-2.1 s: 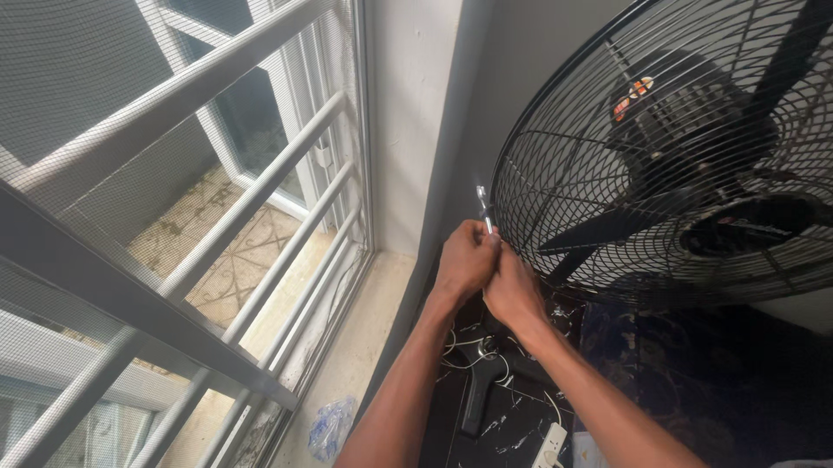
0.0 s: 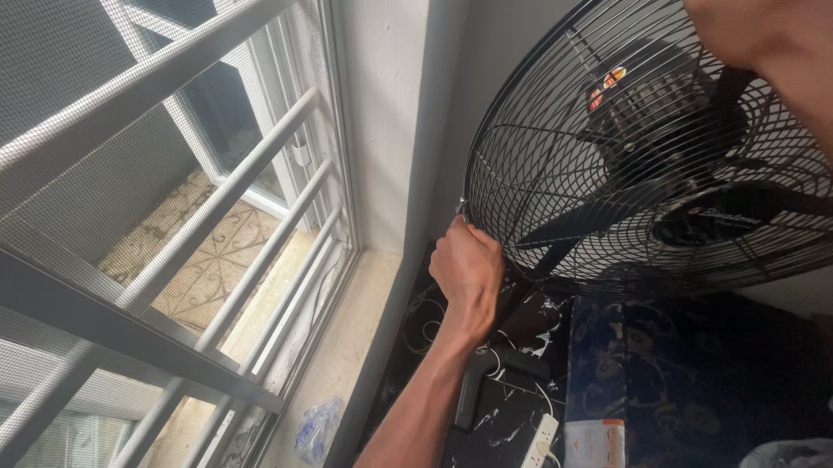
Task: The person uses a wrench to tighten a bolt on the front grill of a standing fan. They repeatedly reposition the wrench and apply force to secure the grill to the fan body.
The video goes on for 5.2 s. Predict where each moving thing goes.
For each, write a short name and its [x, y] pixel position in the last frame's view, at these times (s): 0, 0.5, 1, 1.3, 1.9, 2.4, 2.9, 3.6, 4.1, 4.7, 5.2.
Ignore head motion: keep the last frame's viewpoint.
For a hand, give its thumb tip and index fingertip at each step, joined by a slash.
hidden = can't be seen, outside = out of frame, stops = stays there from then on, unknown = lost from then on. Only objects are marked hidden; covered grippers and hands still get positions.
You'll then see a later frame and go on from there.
silver open-end wrench: [461, 221] [451, 213] [424, 198] [452, 242] [466, 259] [457, 255] [452, 259] [446, 278] [446, 279] hidden hidden
left hand: [473, 228]/[468, 227] [454, 218]/[449, 215] [432, 205]/[442, 215] [443, 231]/[456, 242] [450, 255]/[446, 266] [466, 199]/[451, 177] [556, 169]/[499, 83] [563, 169]/[506, 88] [568, 171]/[512, 91] [558, 174]/[496, 95] [565, 170]/[507, 97]

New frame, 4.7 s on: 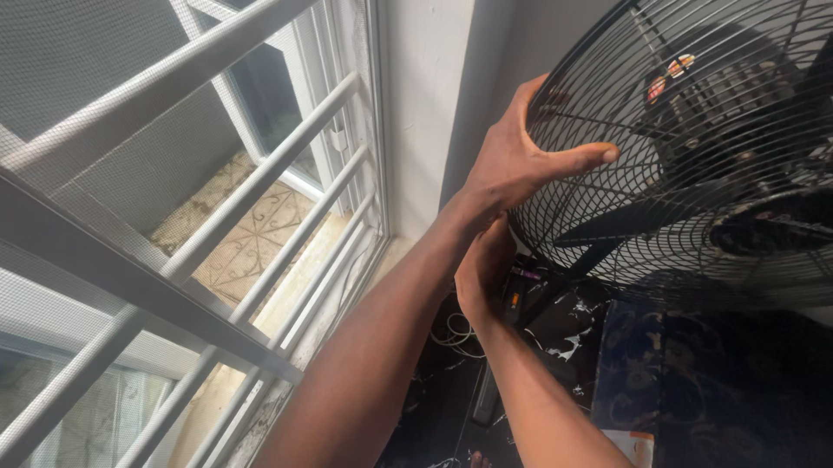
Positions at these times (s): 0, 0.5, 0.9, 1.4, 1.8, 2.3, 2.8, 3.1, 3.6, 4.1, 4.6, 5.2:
silver open-end wrench: hidden hidden hidden hidden hidden hidden hidden [478, 247] [508, 249] [514, 267] stops
black standing fan: [739, 162] [748, 162] [758, 161] [748, 161] [749, 155] [749, 159] [750, 162] [753, 168] [757, 167] [756, 158] stops
left hand: [603, 167]/[541, 80] [612, 163]/[554, 83] [615, 163]/[555, 80] [610, 162]/[549, 80] [611, 157]/[549, 82] [609, 160]/[549, 80] [614, 160]/[549, 80] [576, 171]/[524, 108] [491, 172]/[493, 222] [494, 171]/[488, 217] [497, 171]/[481, 214] [490, 177]/[490, 213]
right hand: [488, 211]/[477, 214] [496, 204]/[481, 218] [504, 211]/[485, 228] [502, 212]/[488, 223] [493, 214]/[488, 226] [495, 211]/[492, 223] [502, 201]/[480, 216] [481, 239]/[459, 258] [489, 236]/[495, 241] [497, 233]/[501, 249] [501, 234]/[505, 248] [500, 228]/[501, 248]

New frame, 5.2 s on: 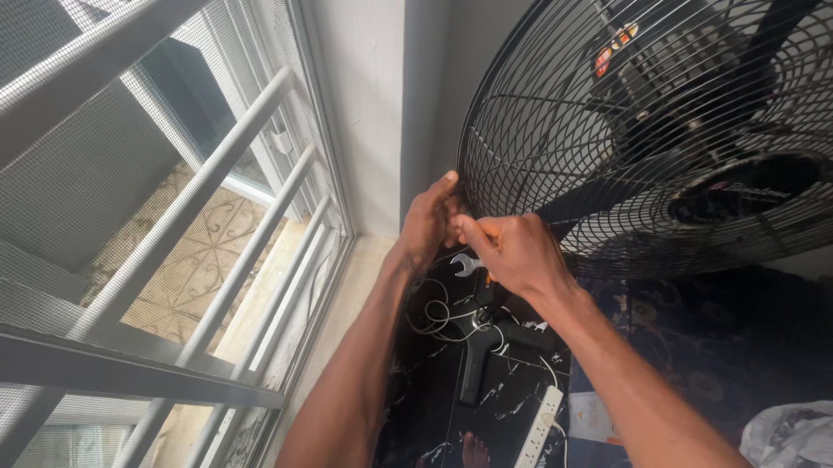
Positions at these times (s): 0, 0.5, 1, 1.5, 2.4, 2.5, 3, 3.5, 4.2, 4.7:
silver open-end wrench: [480, 263] [485, 263] [486, 260] [480, 259] [489, 267] [491, 268] [491, 271] [487, 269] [733, 221] outside
black standing fan: [696, 130] [698, 131] [699, 125] [698, 114] [703, 122] [705, 120] [701, 125] [714, 124] [741, 132] [762, 127]
left hand: [446, 170]/[451, 207] [448, 154]/[443, 205] [451, 148]/[440, 207] [446, 136]/[431, 167] [447, 166]/[451, 205] [446, 171]/[455, 193] [437, 188]/[447, 171] [436, 167]/[434, 200] [549, 93]/[472, 60] [586, 149]/[464, 50]
right hand: [463, 222]/[467, 242] [465, 215]/[473, 246] [466, 212]/[475, 244] [460, 217]/[472, 243] [465, 227]/[481, 254] [466, 227]/[485, 258] [467, 230]/[497, 259] [465, 228]/[490, 258] [680, 218]/[705, 200] outside

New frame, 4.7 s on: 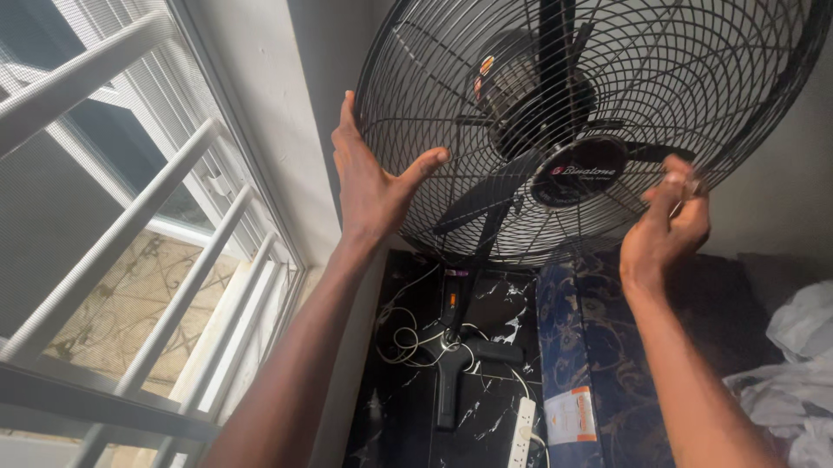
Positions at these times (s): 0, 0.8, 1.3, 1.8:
silver open-end wrench: [682, 190] [486, 263] [522, 268] [535, 283]
black standing fan: [562, 127] [556, 115] [584, 146] [579, 179]
left hand: [448, 160]/[340, 96] [450, 217]/[410, 218] [494, 245]/[459, 237] [493, 250]/[478, 250]
right hand: [671, 176]/[661, 165] [488, 269]/[481, 263] [522, 273]/[510, 263] [532, 295]/[528, 280]

